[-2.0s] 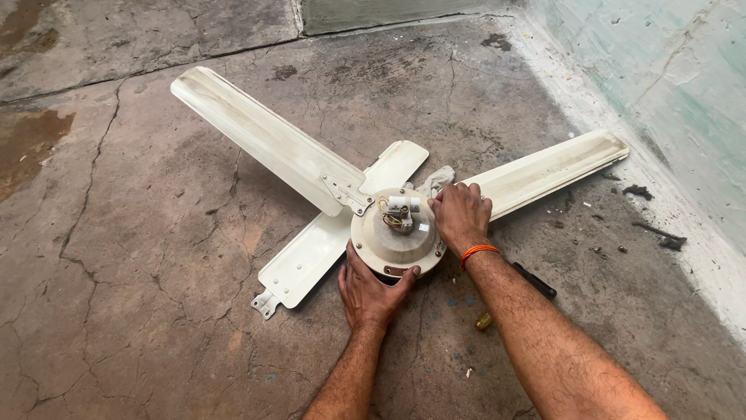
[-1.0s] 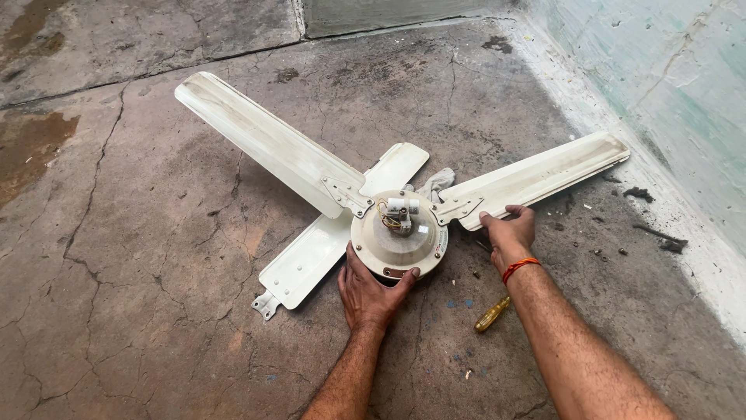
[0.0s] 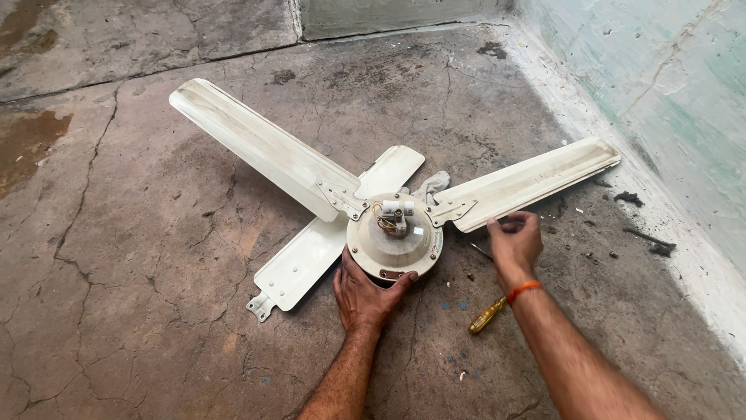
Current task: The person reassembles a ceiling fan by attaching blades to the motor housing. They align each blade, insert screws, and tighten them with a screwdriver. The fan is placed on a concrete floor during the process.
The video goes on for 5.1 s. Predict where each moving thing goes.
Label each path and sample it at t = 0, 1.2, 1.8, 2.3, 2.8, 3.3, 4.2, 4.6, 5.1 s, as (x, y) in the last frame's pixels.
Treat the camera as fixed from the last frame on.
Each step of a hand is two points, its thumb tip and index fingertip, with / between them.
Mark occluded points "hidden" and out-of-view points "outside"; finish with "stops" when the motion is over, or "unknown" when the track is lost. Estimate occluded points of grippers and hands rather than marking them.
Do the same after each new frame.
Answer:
small metal screw: (493, 222) (444, 208) (439, 212) (436, 216) stops
right hand: (489, 224)/(508, 216) (448, 213)/(446, 207) (443, 218)/(441, 213) (439, 223)/(437, 217) (440, 225)/(437, 211) (438, 220)/(438, 218) stops

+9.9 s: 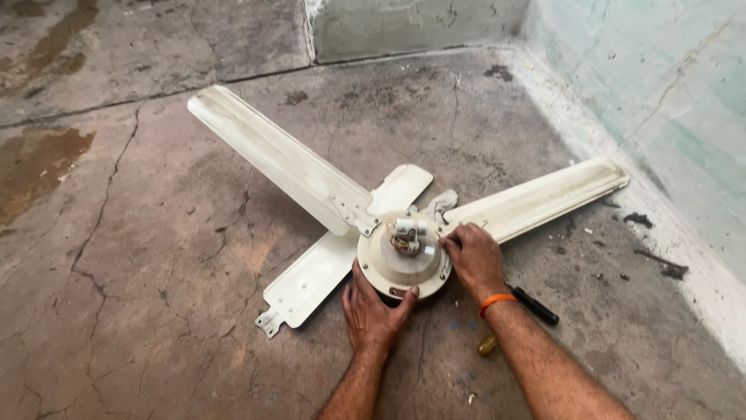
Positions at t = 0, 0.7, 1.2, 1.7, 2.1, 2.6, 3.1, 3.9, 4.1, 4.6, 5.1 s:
black-handled screwdriver: (527, 301) (527, 301) (527, 301) (527, 301) (527, 301) (527, 301) (527, 301) (529, 295) (529, 297) (537, 268) (532, 271)
right hand: (440, 241)/(452, 244) (441, 242)/(452, 244) (443, 242)/(448, 239) (444, 243)/(447, 236) (442, 241)/(453, 243) (446, 245)/(448, 242) (444, 245)/(452, 243) (519, 313)/(523, 288) (537, 320)/(533, 298) (516, 272)/(517, 250) (494, 271)/(509, 244)

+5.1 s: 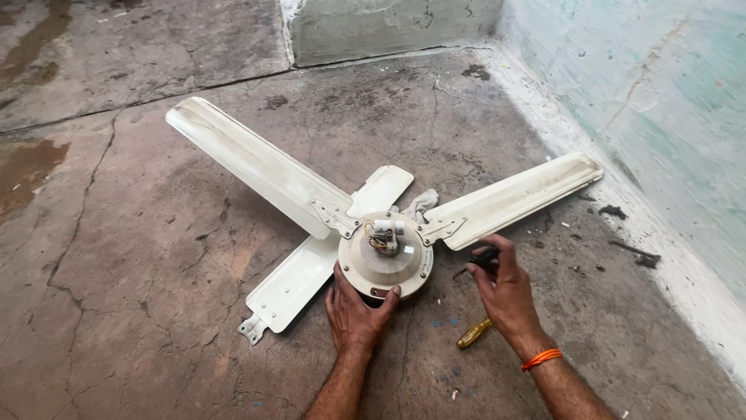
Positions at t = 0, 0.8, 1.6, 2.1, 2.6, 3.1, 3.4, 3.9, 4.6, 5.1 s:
black-handled screwdriver: (480, 259) (429, 207) (410, 197) (407, 194) (413, 193) (405, 196) (400, 196) (407, 196) (404, 201) (402, 201)
right hand: (471, 265)/(484, 238) (450, 210)/(457, 183) (436, 200)/(440, 174) (431, 195)/(430, 168) (422, 191)/(444, 170) (430, 188)/(432, 166) (418, 190)/(435, 167) (431, 188)/(437, 165) (425, 191)/(434, 169) (420, 190)/(439, 169)

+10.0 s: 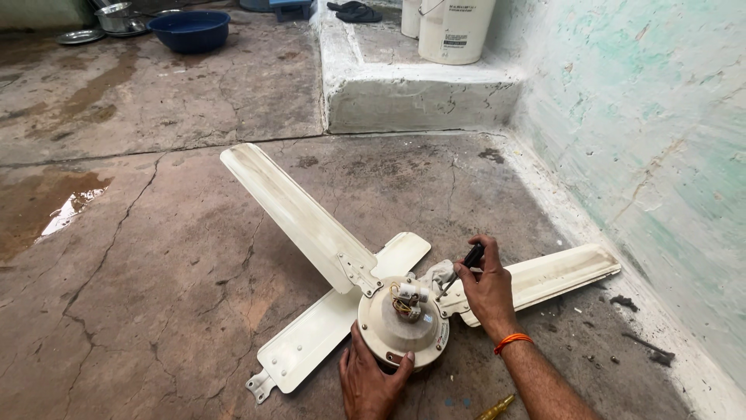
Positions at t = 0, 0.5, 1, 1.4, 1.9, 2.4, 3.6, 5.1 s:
black-handled screwdriver: (467, 262) (467, 260) (466, 261) (466, 263) (461, 273) (453, 285) (447, 288) (448, 290)
right hand: (456, 264)/(471, 242) (456, 263)/(471, 242) (455, 265)/(469, 244) (459, 267)/(472, 248) (459, 270)/(462, 265) (456, 282)/(460, 279) (444, 285)/(457, 283) (459, 284)/(472, 282)

